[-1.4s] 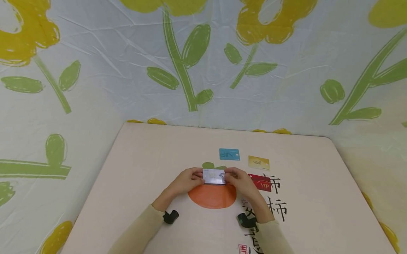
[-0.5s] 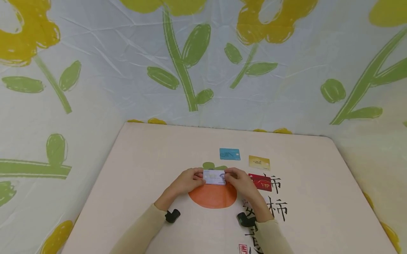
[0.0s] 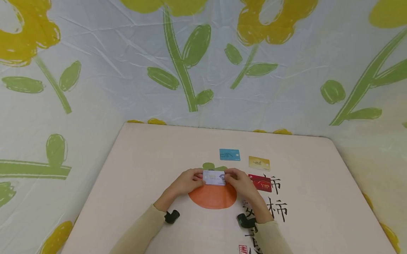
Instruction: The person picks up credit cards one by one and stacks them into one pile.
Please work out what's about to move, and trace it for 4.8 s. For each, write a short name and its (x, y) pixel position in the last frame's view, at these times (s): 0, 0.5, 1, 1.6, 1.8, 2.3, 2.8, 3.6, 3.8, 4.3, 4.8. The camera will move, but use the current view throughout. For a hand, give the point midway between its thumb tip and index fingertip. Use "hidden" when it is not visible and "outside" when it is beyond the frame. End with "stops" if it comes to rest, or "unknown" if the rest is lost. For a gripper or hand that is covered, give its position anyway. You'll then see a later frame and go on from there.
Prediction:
blue card: (230, 155) (230, 155) (230, 155) (230, 155) (229, 154) (230, 154) (230, 154) (229, 153) (228, 153) (225, 155) (219, 160)
left hand: (212, 177) (212, 171) (218, 154) (228, 151) (228, 153) (228, 153) (228, 153) (227, 151) (226, 151) (222, 153) (215, 158)
right hand: (231, 174) (235, 171) (247, 156) (246, 151) (245, 153) (245, 154) (246, 153) (247, 151) (247, 150) (243, 152) (237, 156)

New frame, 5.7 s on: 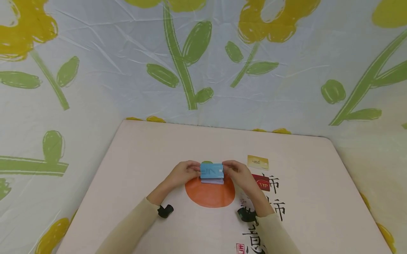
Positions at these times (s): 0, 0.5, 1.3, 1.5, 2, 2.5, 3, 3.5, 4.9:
left hand: (208, 169) (209, 173) (210, 174) (210, 174) (210, 174) (210, 170) (234, 159) (249, 158) (257, 160)
right hand: (230, 166) (230, 170) (229, 172) (230, 172) (230, 172) (232, 170) (250, 162) (267, 159) (274, 164)

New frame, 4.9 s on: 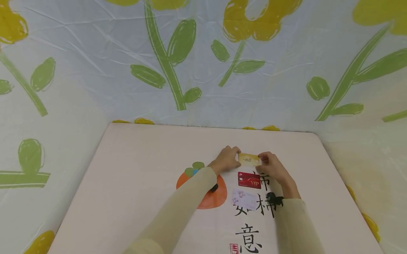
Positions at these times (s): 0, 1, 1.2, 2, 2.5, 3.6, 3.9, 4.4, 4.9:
gold card: (249, 159) (249, 158) (249, 158) (243, 158) (232, 157) (206, 165) (203, 169) (203, 175) (203, 176)
left hand: (247, 158) (246, 157) (247, 156) (241, 155) (230, 154) (203, 162) (201, 167) (201, 172) (201, 174)
right hand: (264, 161) (266, 157) (265, 157) (261, 155) (249, 154) (225, 160) (223, 164) (222, 170) (221, 172)

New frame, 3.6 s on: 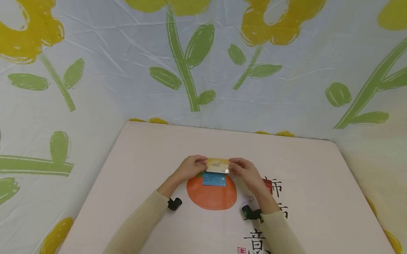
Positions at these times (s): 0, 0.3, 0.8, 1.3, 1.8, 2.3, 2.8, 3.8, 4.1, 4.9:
gold card: (218, 166) (215, 170) (214, 175) stops
left hand: (215, 163) (212, 168) (212, 173) (212, 175) (212, 175) (211, 176) (211, 174) (242, 172) (255, 175) (259, 183)
right hand: (236, 163) (234, 166) (233, 172) (232, 175) (232, 175) (232, 175) (234, 175) (257, 173) (268, 175) (276, 185)

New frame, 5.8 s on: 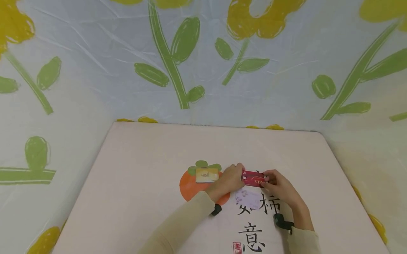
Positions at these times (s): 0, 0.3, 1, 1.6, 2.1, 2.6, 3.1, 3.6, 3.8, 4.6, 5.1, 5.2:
red VIP card: (253, 179) (253, 178) (251, 177) (246, 172) (234, 171) (216, 171) (204, 172) (204, 176) stops
left hand: (250, 177) (249, 177) (250, 176) (245, 170) (234, 168) (216, 169) (205, 170) (204, 174) stops
right hand: (269, 178) (269, 176) (268, 173) (264, 170) (253, 169) (236, 168) (225, 168) stops

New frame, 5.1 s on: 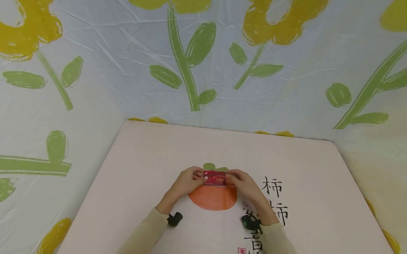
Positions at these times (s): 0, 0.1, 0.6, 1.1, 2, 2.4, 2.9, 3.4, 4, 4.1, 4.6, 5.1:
pale pink floral card: (253, 204) (253, 204) (253, 204) (253, 204) (255, 204) (255, 204) (256, 203) (255, 201) (241, 190) (239, 188) (220, 178) (213, 177)
left hand: (211, 175) (210, 175) (224, 177) (250, 189) (254, 201) (253, 201) (254, 199) (251, 194) (239, 183) (236, 181) (218, 172) (211, 171)
right hand: (233, 175) (234, 174) (243, 178) (265, 189) (271, 207) (271, 208) (272, 203) (271, 198) (260, 186) (257, 184) (238, 174) (231, 171)

